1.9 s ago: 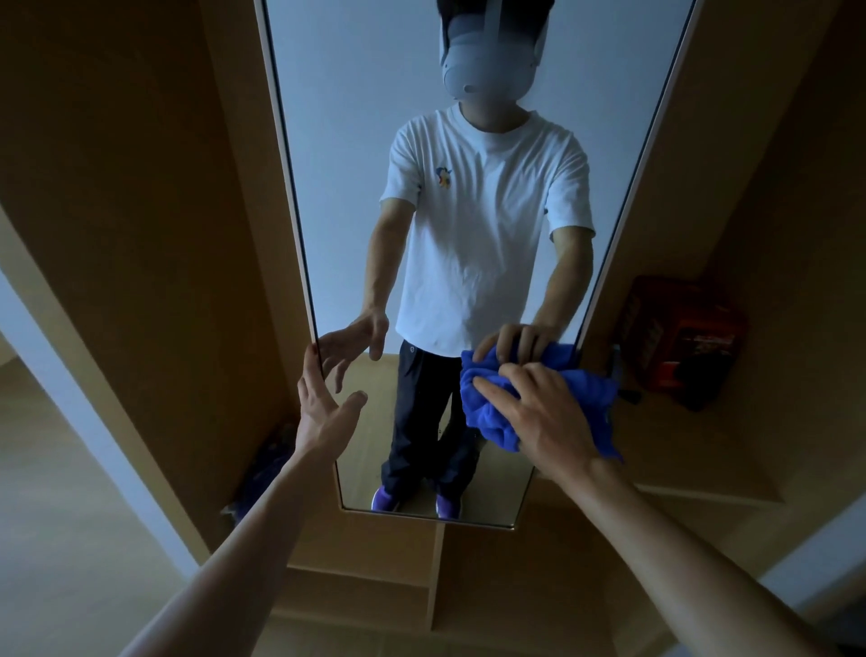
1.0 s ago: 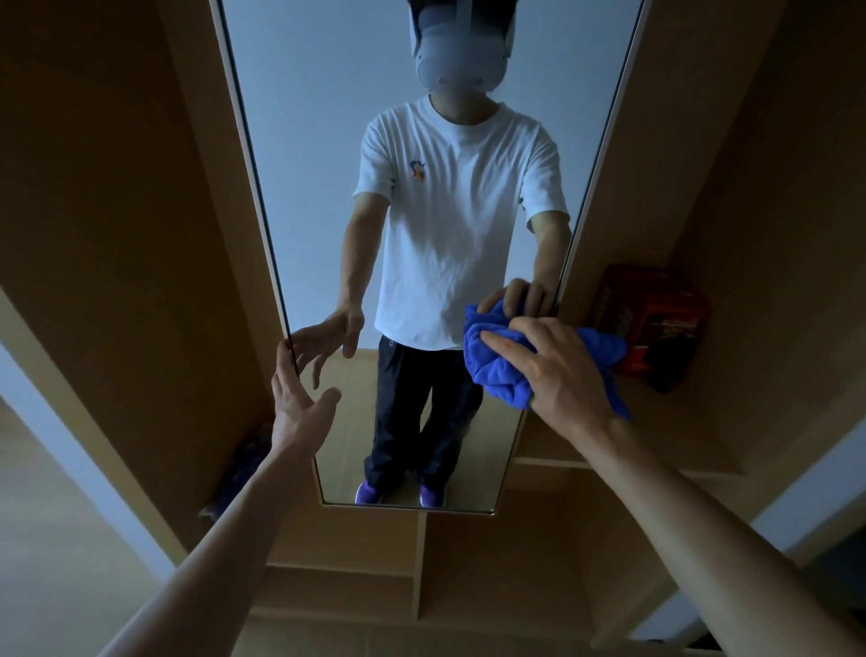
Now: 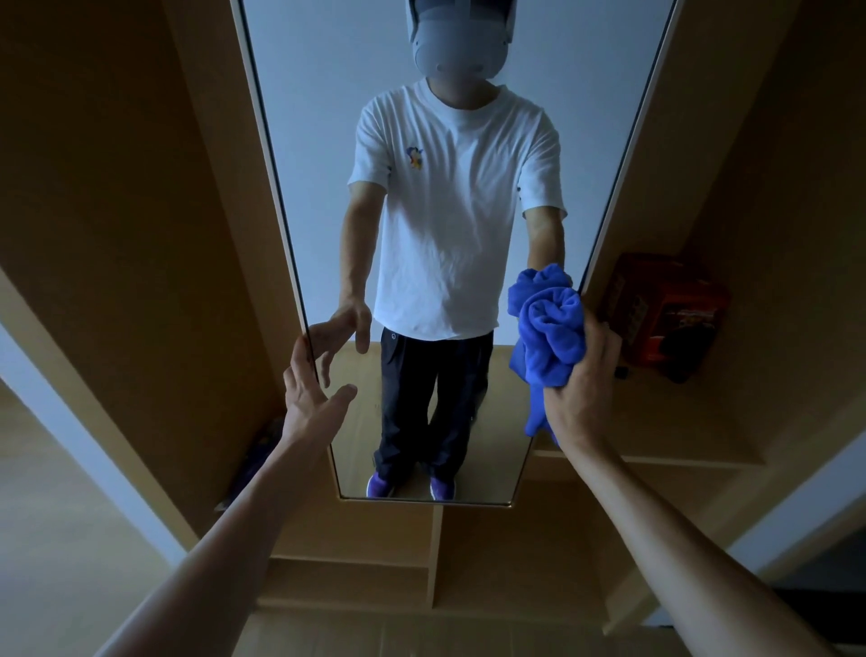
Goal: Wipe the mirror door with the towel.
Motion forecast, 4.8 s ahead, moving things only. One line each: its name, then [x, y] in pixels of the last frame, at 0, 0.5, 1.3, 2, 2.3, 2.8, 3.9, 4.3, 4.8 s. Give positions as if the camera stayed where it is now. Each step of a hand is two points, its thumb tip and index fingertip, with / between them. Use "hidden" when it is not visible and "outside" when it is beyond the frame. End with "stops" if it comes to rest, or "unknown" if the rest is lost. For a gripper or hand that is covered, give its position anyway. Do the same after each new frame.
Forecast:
blue towel: [551, 341] [497, 339] [328, 338] [374, 342] [463, 348] [547, 354] [337, 356] [358, 368] [358, 408]
left hand: [348, 384]/[299, 335] [351, 387]/[308, 337] [296, 343]/[316, 338] [308, 348]/[314, 346] [319, 353]/[311, 343] [347, 377]/[308, 342] [326, 393]/[314, 347] [303, 415]/[321, 369] [302, 397]/[320, 371]
right hand: [538, 345]/[575, 313] [493, 346]/[519, 310] [317, 351]/[354, 310] [359, 358]/[397, 317] [445, 348]/[472, 326] [523, 350]/[573, 329] [334, 372]/[363, 326] [361, 384]/[339, 332] [348, 418]/[333, 379]

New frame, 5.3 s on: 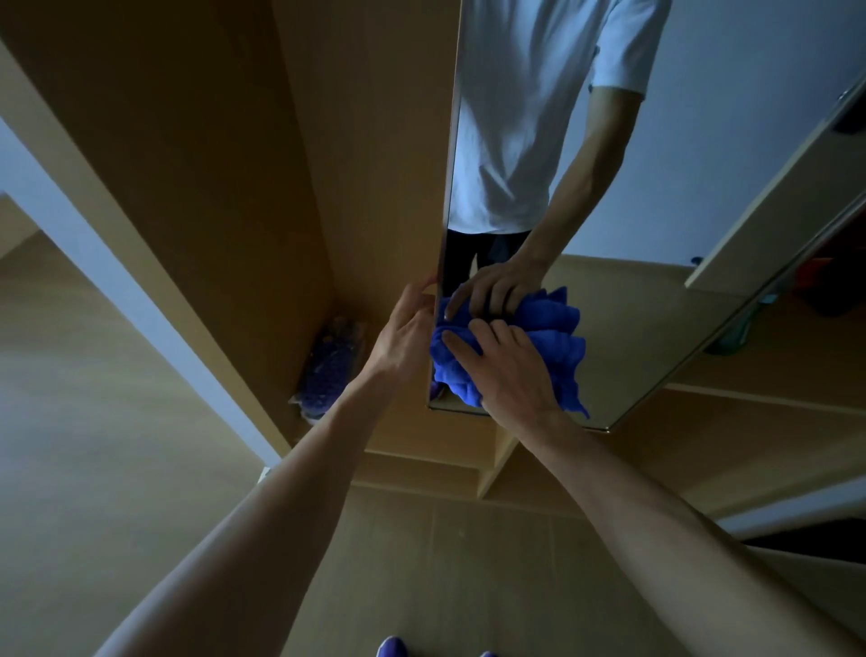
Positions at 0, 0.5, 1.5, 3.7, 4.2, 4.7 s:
blue towel: [503, 363] [550, 313] [617, 317] hidden hidden [696, 362]
left hand: [431, 313]/[438, 276] [443, 346]/[446, 299] [472, 365]/[431, 301] [483, 365]/[432, 306] unknown
right hand: [477, 372]/[456, 332] [531, 320]/[514, 271] [595, 324]/[583, 275] unknown

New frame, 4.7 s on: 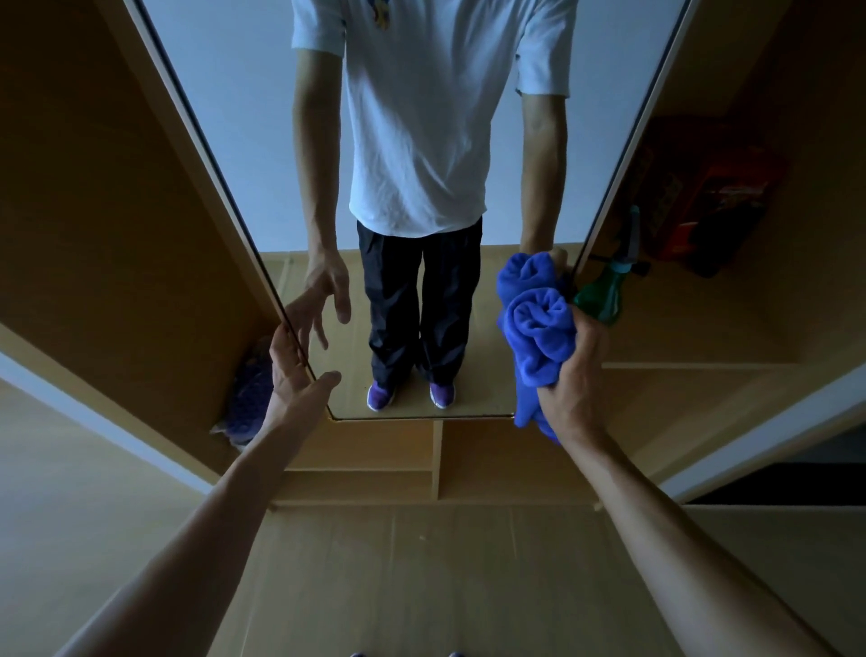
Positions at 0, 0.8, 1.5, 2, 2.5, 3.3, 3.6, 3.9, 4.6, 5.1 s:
blue towel: [540, 339] [399, 341] [319, 349] [411, 346] [505, 343] [314, 356] [343, 358] [351, 349] [352, 363] [342, 373]
left hand: [339, 374]/[287, 323] [308, 378]/[299, 327] [275, 335]/[299, 326] [300, 342]/[293, 329] [301, 350]/[297, 335] [281, 342]/[301, 335] [283, 352]/[299, 342] [282, 365]/[302, 355] [294, 381]/[311, 369] [296, 391]/[313, 371]
right hand: [520, 346]/[563, 305] [383, 349]/[417, 324] [313, 363]/[340, 316] unknown

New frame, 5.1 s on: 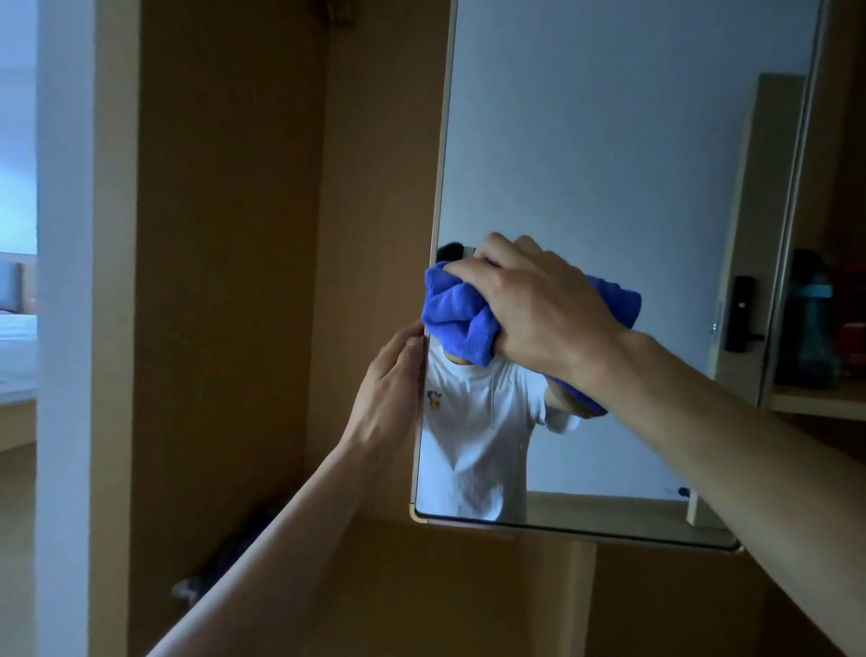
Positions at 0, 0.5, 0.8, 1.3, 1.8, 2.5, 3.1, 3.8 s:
blue towel: [490, 314] [495, 423] [518, 347] [550, 348] [561, 415] [613, 395] [665, 355] [687, 453]
left hand: [419, 337]/[447, 319] [405, 330]/[461, 332] [396, 330]/[449, 335] [440, 354]/[445, 356] [459, 376]/[419, 343] [472, 398]/[414, 349] [481, 411]/[415, 360] [480, 416]/[415, 366]
right hand: [484, 301]/[456, 272] [479, 437]/[443, 392] [498, 339]/[469, 314] [533, 343]/[500, 304] [538, 407]/[510, 375] [603, 390]/[570, 357] [649, 341]/[609, 313] [665, 444]/[629, 412]

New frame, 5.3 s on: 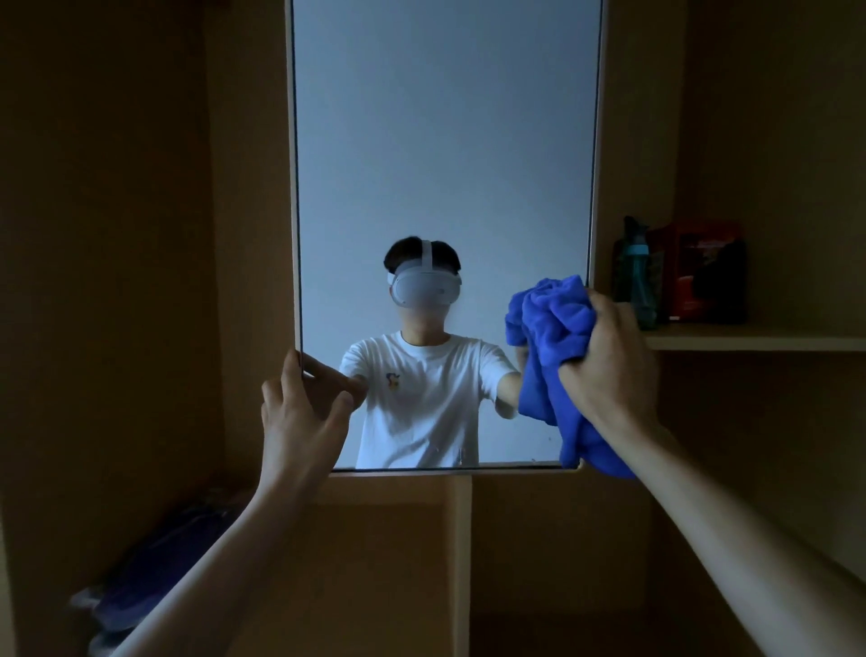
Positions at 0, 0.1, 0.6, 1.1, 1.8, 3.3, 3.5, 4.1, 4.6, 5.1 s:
blue towel: [566, 352] [567, 348] [509, 338] [326, 340] [358, 333] [331, 361] [305, 369] [343, 393] [360, 475] [392, 387]
left hand: [342, 396]/[291, 350] [341, 394]/[293, 350] [331, 381]/[301, 355] [263, 353]/[317, 366] [289, 365]/[296, 344] [278, 374]/[311, 360] [267, 380]/[322, 379] [250, 388]/[316, 390] [262, 390]/[314, 393] [292, 407]/[308, 399]
right hand: [553, 334]/[573, 302] [555, 316]/[574, 294] [504, 312]/[518, 292] [318, 340]/[356, 296] [360, 343]/[384, 288] [337, 363]/[359, 317] [313, 367]/[327, 320] [343, 388]/[313, 357] [327, 491]/[307, 450] [388, 381]/[365, 349]

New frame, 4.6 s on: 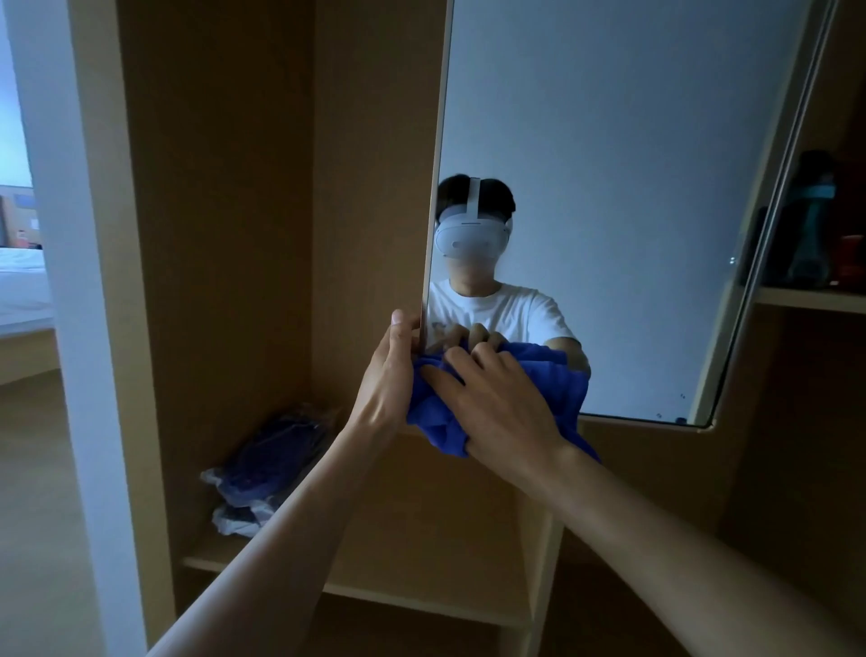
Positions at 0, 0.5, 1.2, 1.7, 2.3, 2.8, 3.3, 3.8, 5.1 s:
blue towel: [480, 404] [525, 319] [536, 395] [578, 350] [620, 378] [662, 383] [692, 388] [709, 407] [531, 376]
left hand: [396, 307]/[438, 318] [428, 326]/[433, 323] [457, 366]/[415, 333] [464, 372]/[411, 340] [474, 374]/[410, 339] [478, 380]/[414, 340] [479, 384]/[412, 341] [477, 388]/[412, 344] [448, 378]/[423, 343]
right hand: [446, 415]/[430, 373] [522, 312]/[500, 276] [525, 388]/[494, 354] [568, 344]/[543, 311] [607, 368]/[574, 334] [654, 376]/[623, 343] [684, 381]/[653, 340] [702, 411]/[691, 365] [528, 379]/[559, 338]

